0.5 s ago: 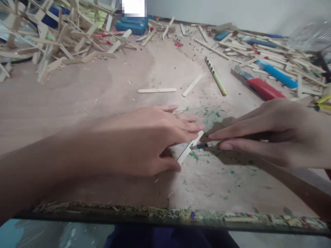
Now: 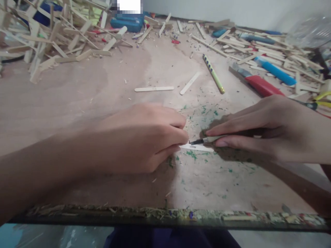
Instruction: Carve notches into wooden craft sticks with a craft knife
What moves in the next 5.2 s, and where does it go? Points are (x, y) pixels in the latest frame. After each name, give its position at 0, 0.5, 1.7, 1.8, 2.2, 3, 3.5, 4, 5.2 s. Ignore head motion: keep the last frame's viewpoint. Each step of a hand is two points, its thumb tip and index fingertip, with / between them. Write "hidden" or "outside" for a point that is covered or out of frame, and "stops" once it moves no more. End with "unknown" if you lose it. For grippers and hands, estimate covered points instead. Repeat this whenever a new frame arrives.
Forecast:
left hand: (178, 140)/(170, 153) (173, 139)/(170, 151) (170, 136)/(164, 154) (170, 136)/(166, 154) (169, 136)/(169, 149) (157, 140)/(162, 151) (158, 140)/(162, 154) (158, 139)/(164, 154) (157, 142)/(162, 154)
right hand: (215, 145)/(202, 144) (219, 149)/(211, 151) unknown

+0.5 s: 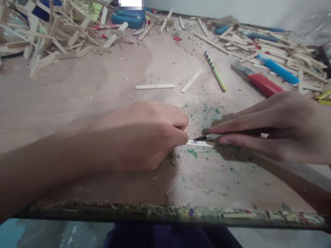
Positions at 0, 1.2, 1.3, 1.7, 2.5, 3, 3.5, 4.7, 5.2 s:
left hand: (174, 137)/(171, 149) (171, 134)/(165, 152) (171, 135)/(166, 152) (169, 134)/(170, 147) (158, 138)/(163, 149) (159, 138)/(163, 152) (159, 137)/(165, 152) (157, 140)/(163, 152) (157, 141)/(162, 152)

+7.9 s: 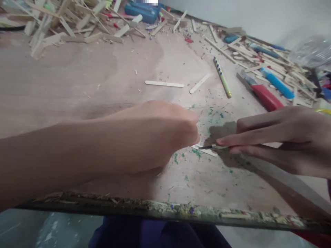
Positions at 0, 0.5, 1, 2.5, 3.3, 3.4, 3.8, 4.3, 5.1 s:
craft knife: (219, 147) (219, 146) (218, 144) (261, 134) hidden hidden hidden hidden hidden
notched wooden craft stick: (203, 150) (203, 150) (203, 150) (203, 151) (198, 157) (198, 155) (209, 86) (188, 94) (191, 106)
plain wooden craft stick: (200, 83) (200, 83) (200, 83) (200, 83) (200, 83) (200, 83) (198, 86) (204, 86) (228, 90)
left hand: (163, 141)/(166, 152) (162, 140)/(168, 151) (161, 140)/(167, 151) (168, 140)/(173, 154) (175, 146)/(180, 159) (176, 145)/(181, 158) (197, 94)/(192, 97) (192, 84)/(185, 85) (193, 91)/(187, 98)
right hand: (231, 148)/(212, 149) (231, 148)/(211, 150) (227, 146)/(209, 148) (236, 144)/(222, 154) (230, 110)/(221, 112) (231, 108)/(221, 112) (199, 90)/(202, 77) (232, 74)/(226, 92) (235, 109)/(233, 113)

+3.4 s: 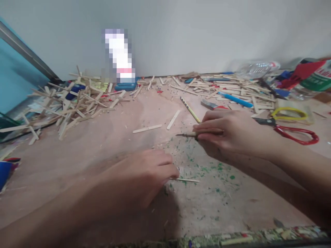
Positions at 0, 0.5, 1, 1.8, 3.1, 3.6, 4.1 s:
craft knife: (197, 134) (192, 146) (192, 146) (192, 146) (192, 146) (192, 146) (192, 142)
notched wooden craft stick: (184, 180) (170, 127) (165, 130) (165, 141) (165, 128) (162, 133) (164, 133)
plain wooden craft stick: (173, 119) (173, 120) (173, 123) (175, 132) hidden (176, 156) (181, 155)
left hand: (163, 176)/(170, 187) (164, 135)/(162, 137) (164, 125)/(162, 124) (162, 132)/(162, 136) (155, 134)/(158, 136) (151, 135)/(150, 140) (162, 145)/(161, 148)
right hand: (199, 132)/(195, 135) (176, 122)/(175, 112) (179, 119)/(189, 123) (180, 145)/(192, 141) unknown

